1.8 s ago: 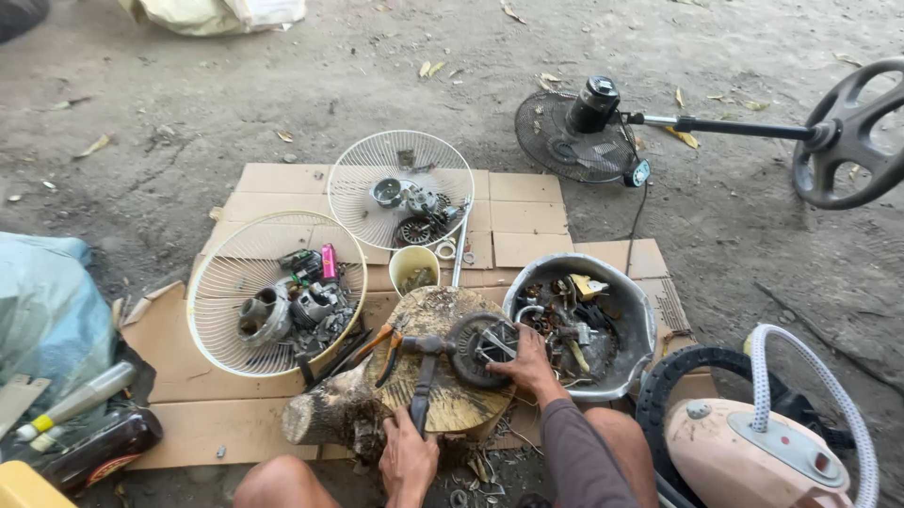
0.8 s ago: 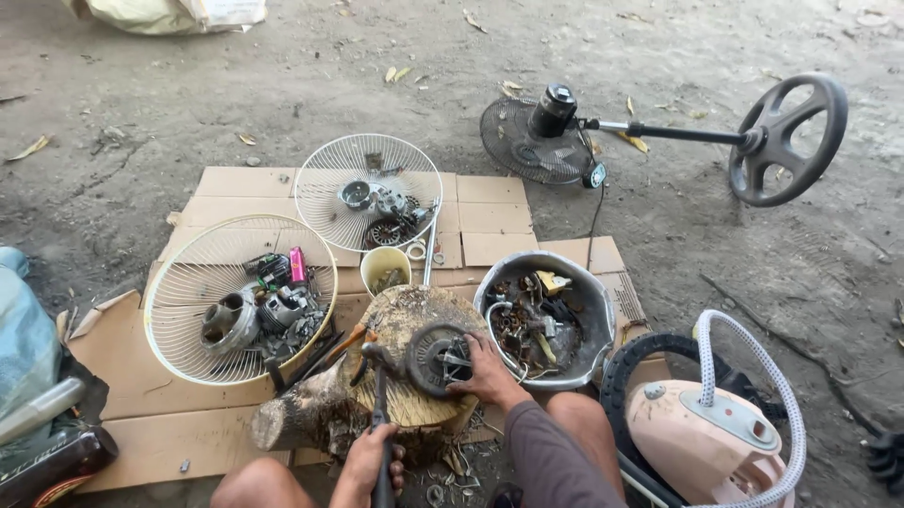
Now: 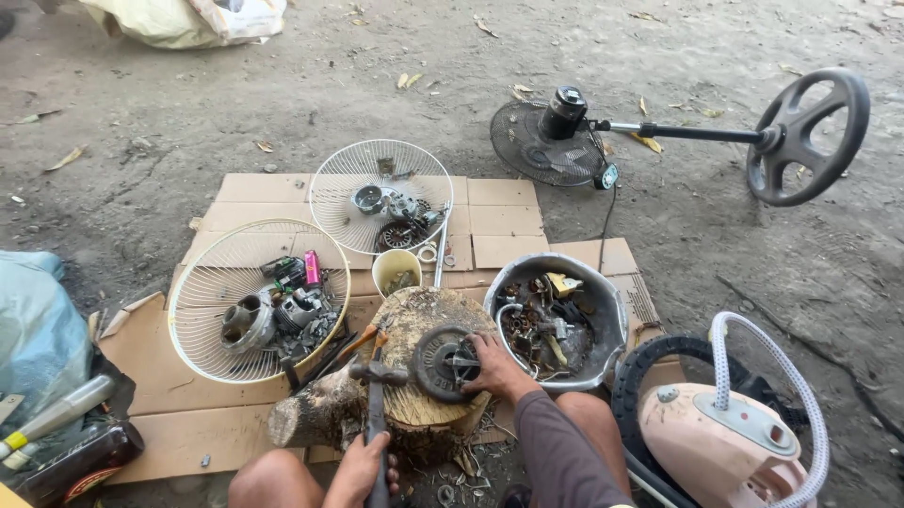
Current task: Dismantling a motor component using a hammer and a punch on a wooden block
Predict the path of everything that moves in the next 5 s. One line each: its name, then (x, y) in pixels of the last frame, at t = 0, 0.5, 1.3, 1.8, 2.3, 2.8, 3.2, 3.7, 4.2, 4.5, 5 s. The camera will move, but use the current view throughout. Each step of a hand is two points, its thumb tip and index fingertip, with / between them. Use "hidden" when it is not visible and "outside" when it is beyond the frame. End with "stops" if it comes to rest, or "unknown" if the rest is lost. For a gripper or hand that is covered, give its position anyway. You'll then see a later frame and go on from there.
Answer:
ball-peen hammer: (376, 395) (376, 388) (378, 386) (386, 385) (427, 362) (463, 376) (459, 334) (451, 378) (454, 412) (470, 359) (453, 323)
left hand: (383, 436)/(384, 440) (393, 435)/(389, 437) (392, 434)/(385, 438) (388, 445)/(385, 437) (418, 419)/(412, 423) (441, 434)/(436, 437) (447, 396)/(437, 374) (436, 419)/(430, 416) (427, 410)/(408, 392) (444, 389)/(446, 365) (434, 395)/(433, 394)
right hand: (465, 394)/(467, 335) (470, 408)/(472, 333) (470, 397)/(491, 332) (469, 400)/(483, 343) (467, 402)/(480, 340) (468, 396)/(479, 335) (469, 398)/(481, 334) (465, 391)/(478, 330) (470, 399)/(477, 337) (465, 396)/(476, 333) (472, 389)/(479, 328)

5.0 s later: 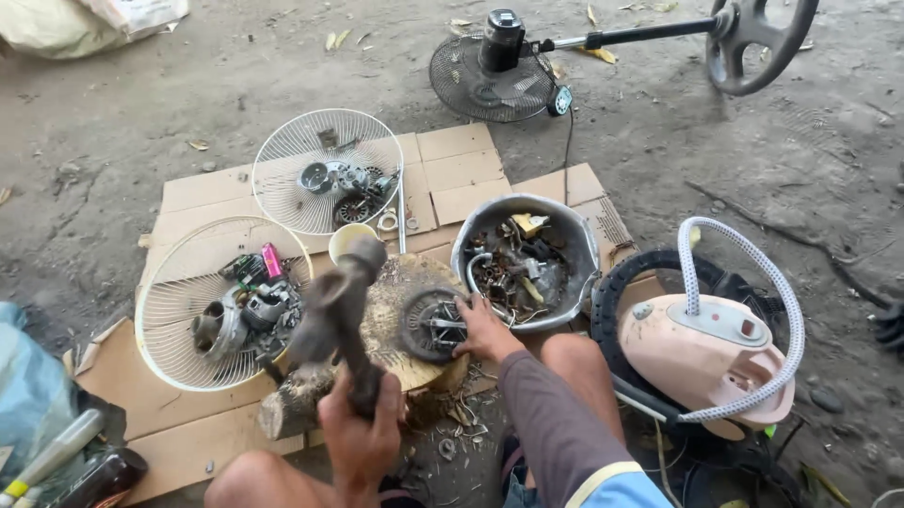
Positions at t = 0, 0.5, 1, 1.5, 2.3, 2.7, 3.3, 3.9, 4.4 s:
ball-peen hammer: (343, 313) (420, 336) (356, 376) (366, 386) (361, 373) (361, 373) (368, 380) stops
metal motor component: (446, 327) (444, 324) (449, 321) (445, 331) (446, 333) (448, 332) (448, 326) (477, 295) (485, 292)
left hand: (395, 377)/(394, 376) (421, 391)/(416, 398) (376, 404)/(382, 418) (404, 418)/(409, 431) (403, 363)/(401, 361) (325, 355)/(321, 346) (415, 414)/(373, 396) (412, 400)/(385, 394) (418, 343)/(418, 338)
right hand: (457, 357)/(455, 296) (458, 354)/(456, 290) (456, 350)/(459, 290) (452, 358)/(452, 300) (456, 365)/(460, 301) (457, 364)/(461, 300) (446, 356)/(466, 302) (495, 289)/(464, 294) (512, 289)/(469, 296)

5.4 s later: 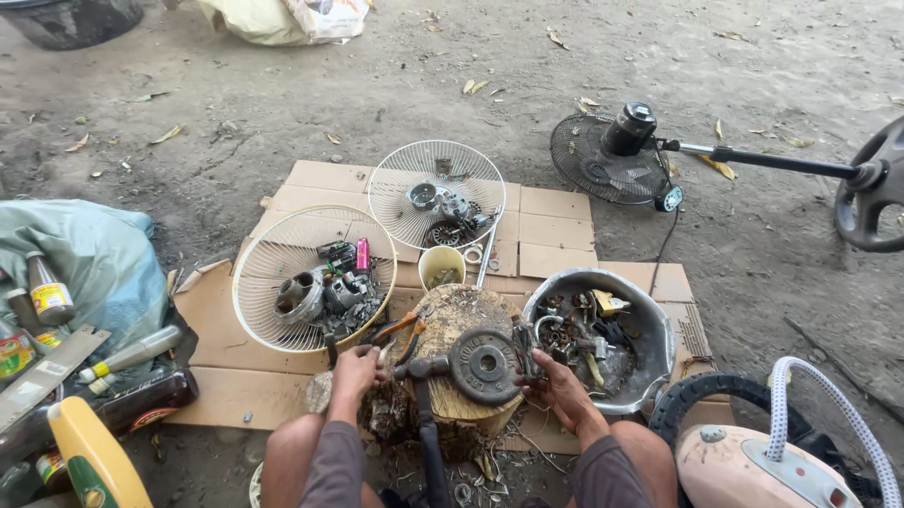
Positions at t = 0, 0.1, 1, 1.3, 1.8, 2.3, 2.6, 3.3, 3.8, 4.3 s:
ball-peen hammer: (421, 391) (421, 391) (420, 388) (419, 390) (422, 387) (482, 382) (485, 377) (536, 358) (483, 377) (486, 373)
metal motor component: (524, 353) (522, 353) (505, 361) (497, 374) (496, 377) (494, 380) (492, 376) stops
left hand: (375, 352)/(373, 351) (391, 370)/(393, 372) (424, 422)/(409, 417) (426, 417)/(413, 423) (428, 411)/(431, 412) (458, 423)/(455, 417) (462, 421)/(456, 427) (487, 386)/(492, 373) (457, 414)/(454, 415) (457, 419)/(448, 422)
right hand: (537, 353)/(520, 356) (540, 351)/(517, 354) (509, 389)/(506, 349) (499, 411)/(514, 353) (489, 411)/(513, 353) (488, 412)/(504, 353) (486, 403)/(507, 352) stops

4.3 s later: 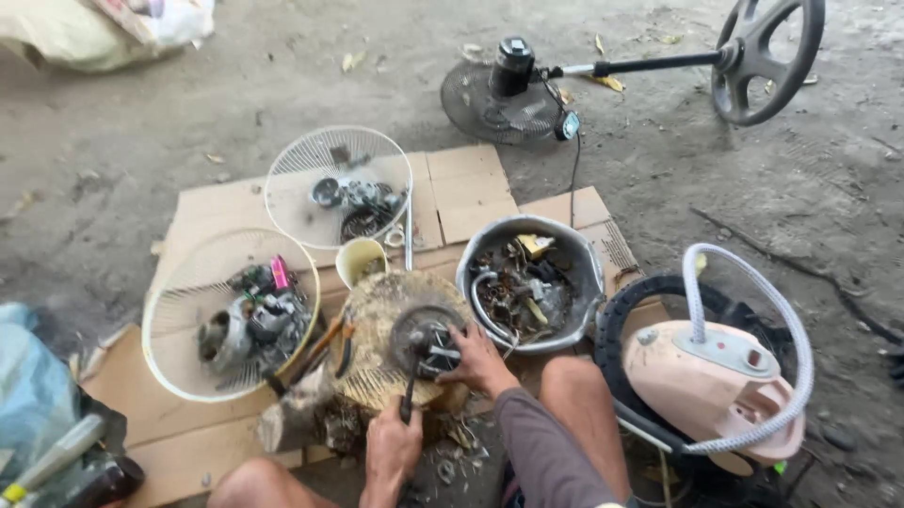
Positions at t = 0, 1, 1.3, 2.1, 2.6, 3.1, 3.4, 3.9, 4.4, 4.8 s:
ball-peen hammer: (414, 363) (384, 335) (418, 359) (370, 411) (377, 377) (415, 366) (342, 350) (408, 362) (406, 359) (265, 393)
left hand: (415, 410)/(408, 415) (400, 377)/(402, 387) (417, 401)/(415, 398) (381, 435)/(384, 449) (394, 419)/(398, 425) (415, 413)/(416, 422) (399, 380)/(397, 370) (410, 400)/(411, 410) (408, 403)/(407, 416) (382, 369)/(387, 368)

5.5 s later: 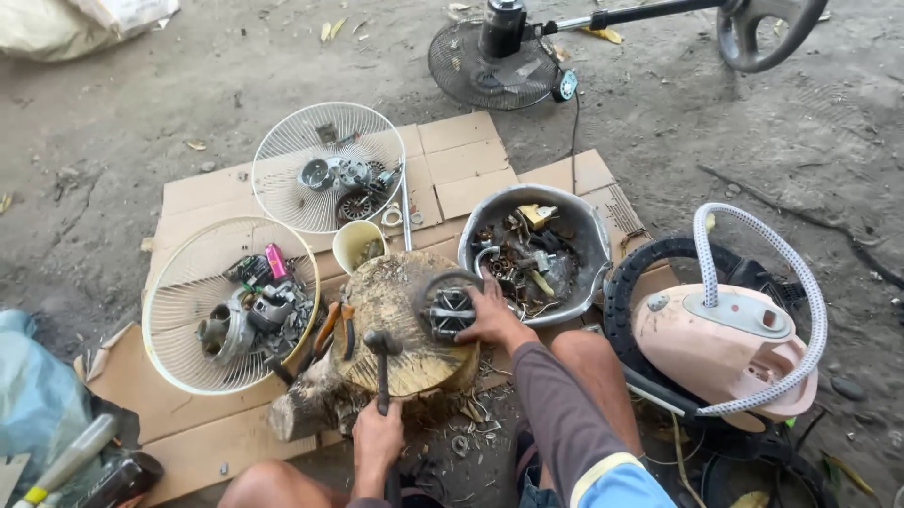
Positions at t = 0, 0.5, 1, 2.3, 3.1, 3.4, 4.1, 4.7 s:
ball-peen hammer: (381, 363) (364, 378) (378, 385) (382, 344) (405, 340) (310, 365) (392, 337) (349, 345)
metal motor component: (451, 312) (431, 339) (440, 325) (427, 341) (434, 332) stops
round iron weight plate: (449, 306) (424, 343) (419, 337) stops
left hand: (396, 402)/(401, 414) (379, 403)/(385, 415) (400, 409)/(409, 422) (400, 384)/(405, 390) (413, 378)/(413, 384) (375, 368)/(386, 363) (401, 371)/(401, 377) (395, 363)/(403, 357)
right hand: (459, 341)/(463, 286) (446, 366)/(434, 311) (386, 337)/(349, 316) (440, 375)/(439, 307) (442, 362)/(443, 305) stops

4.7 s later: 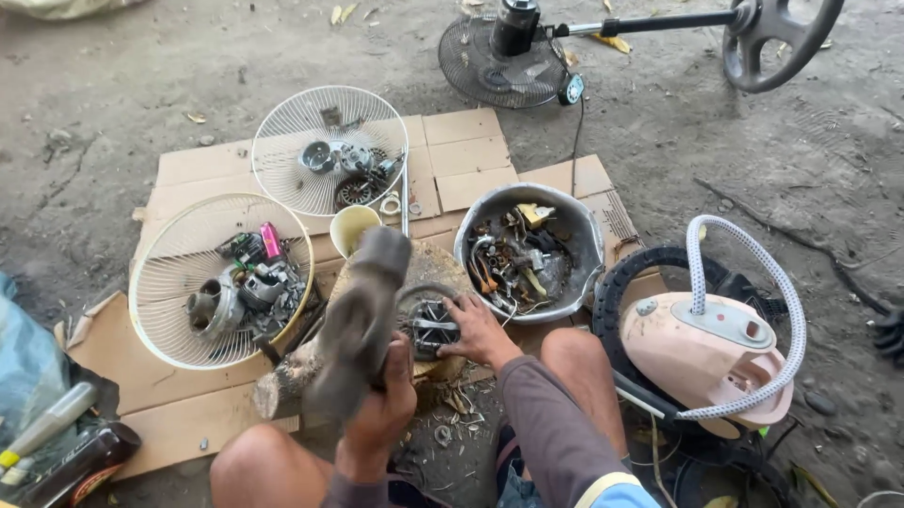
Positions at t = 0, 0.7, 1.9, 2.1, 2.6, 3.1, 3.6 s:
ball-peen hammer: (360, 325) (389, 322) (385, 334) (378, 334) (395, 337) (395, 332) (392, 329)
round iron weight plate: (427, 320) (427, 320) (428, 322) (418, 337) (412, 330) stops
left hand: (406, 346)/(413, 340) (400, 355)/(403, 361) (396, 367)/(392, 366) (391, 368)/(397, 383) (400, 371)/(403, 362) (403, 367)/(405, 371) (404, 363)/(405, 367)
right hand: (441, 355)/(446, 297) (438, 355)/(440, 295) (425, 349)/(435, 297) (419, 360)/(432, 308) (426, 356)/(425, 300) stops

